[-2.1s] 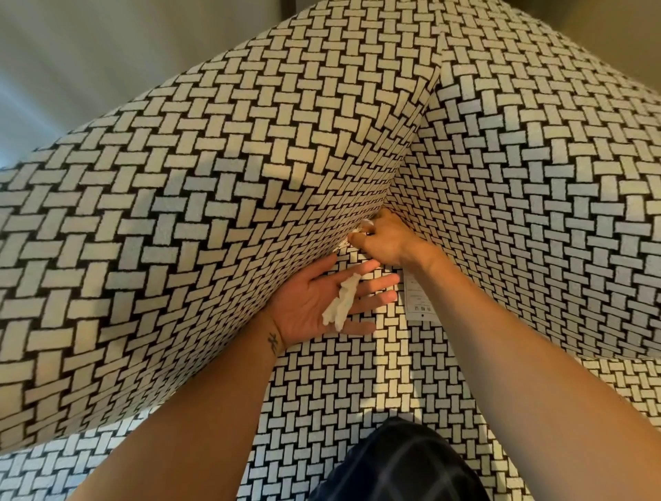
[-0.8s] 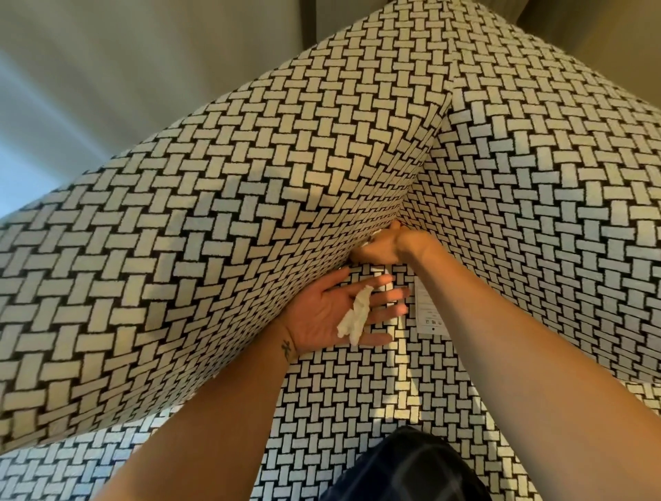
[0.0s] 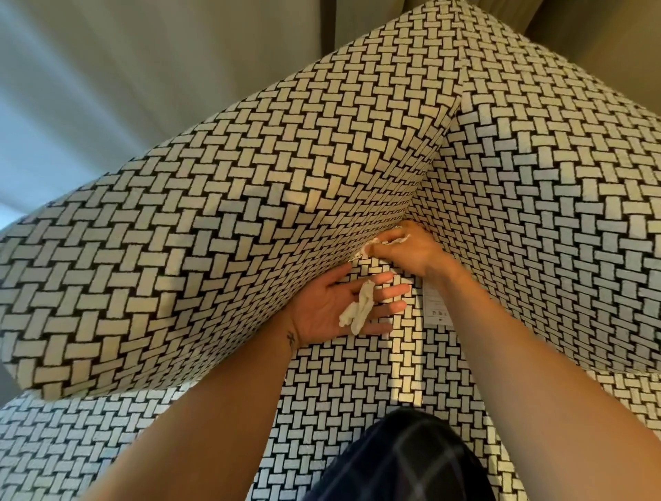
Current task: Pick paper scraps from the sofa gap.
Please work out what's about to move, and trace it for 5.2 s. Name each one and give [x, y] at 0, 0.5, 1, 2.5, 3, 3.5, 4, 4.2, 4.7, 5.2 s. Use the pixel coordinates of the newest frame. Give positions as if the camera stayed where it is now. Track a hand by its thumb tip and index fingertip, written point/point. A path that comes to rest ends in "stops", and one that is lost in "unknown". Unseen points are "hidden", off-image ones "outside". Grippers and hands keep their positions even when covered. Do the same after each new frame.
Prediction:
crumpled white tissue scrap: [358, 308] [357, 309] [359, 308] [359, 308] [357, 307] [357, 309] [353, 301] [355, 300] [365, 305] [374, 307]
twisted white tissue strip: [384, 242] [381, 248] [390, 249] [402, 251] [414, 247] [382, 277] [366, 284] [363, 282] hidden hidden
printed white paper slip: [436, 307] [436, 307] [436, 307] [436, 307] [436, 307] [436, 307] [436, 307] [436, 307] [436, 307] [456, 333]
left hand: [361, 269]/[394, 287] [366, 273]/[398, 288] [365, 271]/[396, 287] [365, 272]/[397, 285] [363, 271]/[395, 285] [358, 270]/[392, 288] [353, 273]/[389, 282] [353, 275]/[381, 281] [371, 290]/[380, 284] [383, 299]/[394, 286]
right hand: [365, 252]/[374, 250] [361, 252]/[365, 248] [374, 257]/[369, 248] [387, 256]/[383, 247] [404, 249]/[399, 241] [367, 285]/[361, 263] [369, 296]/[364, 263] [378, 304]/[374, 270] [423, 315]/[417, 293] [436, 337]/[446, 298]

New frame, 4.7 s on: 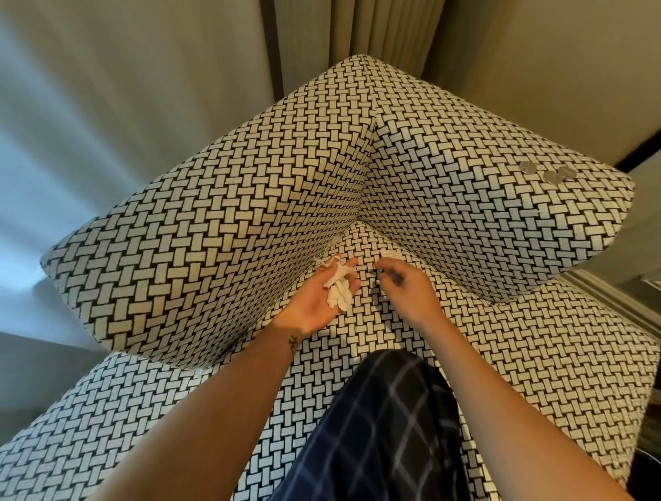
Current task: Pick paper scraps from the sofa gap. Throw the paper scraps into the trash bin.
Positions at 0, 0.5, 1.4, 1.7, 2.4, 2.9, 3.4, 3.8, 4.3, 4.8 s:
crumpled white tissue scrap: [340, 288] [347, 289] [572, 373] [655, 441] [644, 496] outside outside hidden hidden hidden
printed white paper slip: [390, 256] [403, 277] outside outside outside hidden hidden hidden hidden hidden
left hand: [340, 266]/[346, 262] [350, 271]/[357, 262] [627, 383]/[640, 382] outside outside outside outside outside [512, 291]/[519, 296] [352, 268]/[375, 283]
right hand: [381, 277]/[375, 263] [395, 294]/[397, 264] outside outside outside outside outside outside [574, 350]/[564, 327] [416, 278]/[405, 265]

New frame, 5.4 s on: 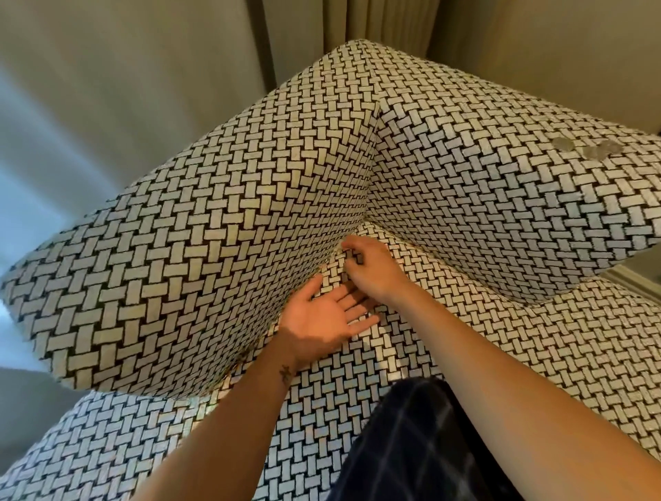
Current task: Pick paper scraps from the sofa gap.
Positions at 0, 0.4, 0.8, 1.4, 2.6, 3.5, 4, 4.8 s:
crumpled white tissue wad: hidden hidden hidden hidden [337, 250] [348, 243] [338, 262] [316, 307]
left hand: [330, 276]/[367, 290] [321, 276]/[363, 291] [323, 274]/[367, 291] [324, 276]/[369, 292] [325, 275]/[364, 295] [326, 276]/[367, 294] [326, 275]/[364, 289] [308, 295]/[335, 294]
right hand: [346, 260]/[342, 241] [326, 261]/[341, 247] [320, 262]/[341, 251] [318, 264]/[337, 255] [329, 249]/[335, 247] [341, 245]/[341, 245] [348, 264]/[344, 258] [345, 262]/[340, 247]

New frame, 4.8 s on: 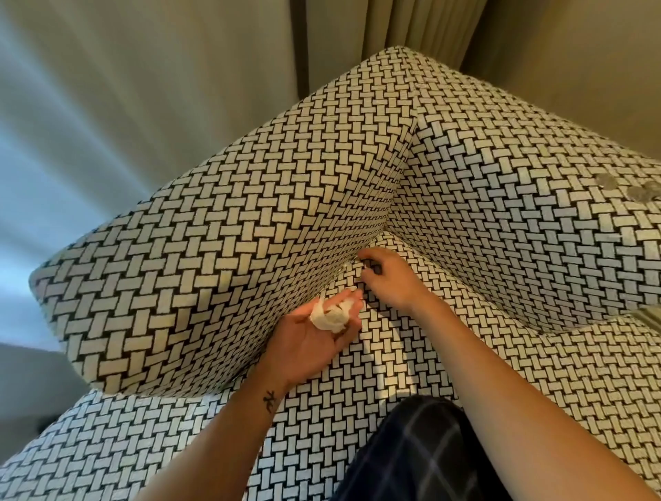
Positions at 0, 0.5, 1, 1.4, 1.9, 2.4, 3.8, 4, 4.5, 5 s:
crumpled white tissue wad: [330, 316] [343, 318] [343, 317] [343, 319] [341, 318] [341, 317] [338, 324] [349, 328] [372, 335] [398, 332]
curled white tissue scrap: hidden hidden hidden [347, 265] [351, 263] [346, 287] hidden hidden hidden hidden
left hand: [324, 304]/[350, 304] [333, 299]/[360, 311] [336, 300]/[361, 308] [333, 302]/[361, 309] [337, 305]/[360, 308] [335, 306]/[359, 301] [343, 311]/[364, 311] [355, 313]/[378, 315] [377, 319]/[402, 319] [397, 320]/[428, 321]
right hand: [363, 273]/[358, 257] [332, 275]/[347, 264] [326, 283]/[345, 266] [334, 272]/[343, 271] [341, 264]/[343, 272] [349, 290]/[344, 281] [347, 323]/[355, 311] [362, 327]/[365, 310] [392, 352]/[385, 315] [429, 338]/[424, 311]

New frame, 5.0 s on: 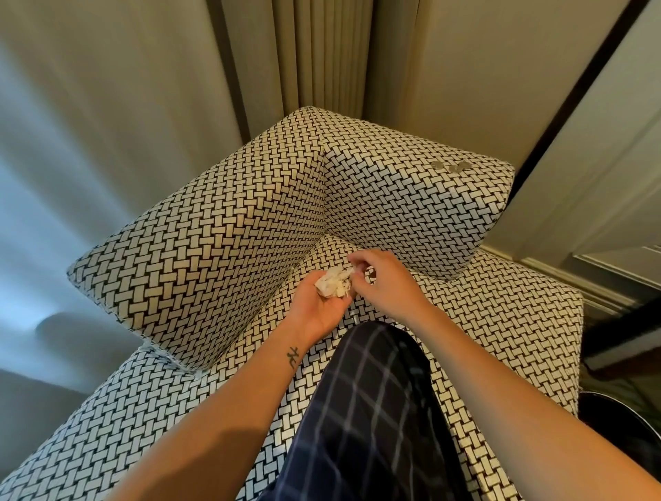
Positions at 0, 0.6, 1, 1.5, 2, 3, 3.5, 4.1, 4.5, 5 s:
crumpled white tissue wad: [335, 282] [354, 283] [368, 278] [393, 247] [430, 189] [422, 203] [341, 245] [283, 301] stops
small silver coin: hidden hidden [385, 269] [425, 223] [458, 165] [452, 164] [449, 163] [449, 163] [449, 163] hidden
left hand: [331, 272]/[354, 272] [356, 274]/[379, 273] [370, 265]/[387, 264] [391, 235]/[411, 235] [428, 178]/[446, 179] [420, 192]/[440, 190] [337, 233]/[360, 229] [280, 286]/[301, 283] [283, 298]/[292, 293] [282, 299]/[297, 298]
right hand: [350, 273]/[345, 259] [371, 282]/[366, 277] [387, 274]/[382, 265] [431, 223]/[423, 218] [462, 162]/[459, 156] [453, 167]/[441, 159] [361, 222]/[351, 216] [284, 296]/[286, 288] [289, 283]/[286, 281] [289, 275]/[295, 261]

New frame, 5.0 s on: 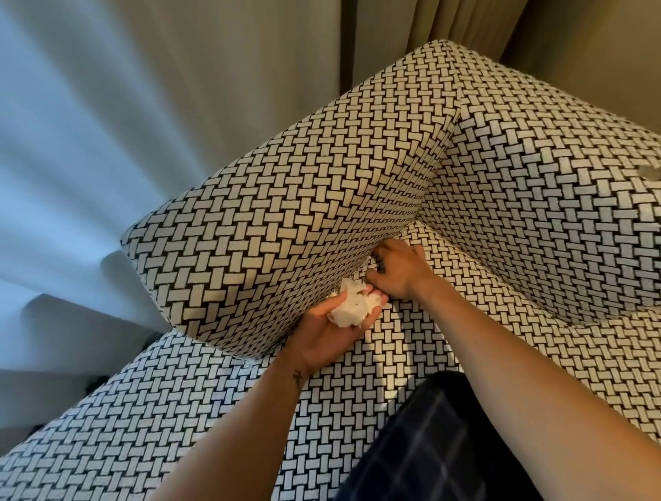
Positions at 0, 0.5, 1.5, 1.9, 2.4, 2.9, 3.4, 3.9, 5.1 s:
crumpled white tissue wad: [353, 305] [352, 306] [352, 308] [347, 316] [343, 316] [353, 308] stops
small white tissue scrap: hidden hidden [374, 258] [357, 292] [350, 303] hidden hidden hidden hidden
left hand: [355, 303]/[370, 302] [354, 304]/[370, 307] [354, 303]/[373, 305] [360, 305]/[371, 295] [359, 304]/[368, 294] [364, 318]/[375, 298] stops
right hand: [366, 271]/[374, 252] [354, 270]/[369, 267] [364, 263]/[361, 262] [354, 300]/[339, 285] [352, 310]/[334, 291] [370, 277]/[354, 271] [352, 273]/[372, 271] [347, 275]/[363, 267] [350, 275]/[364, 272]

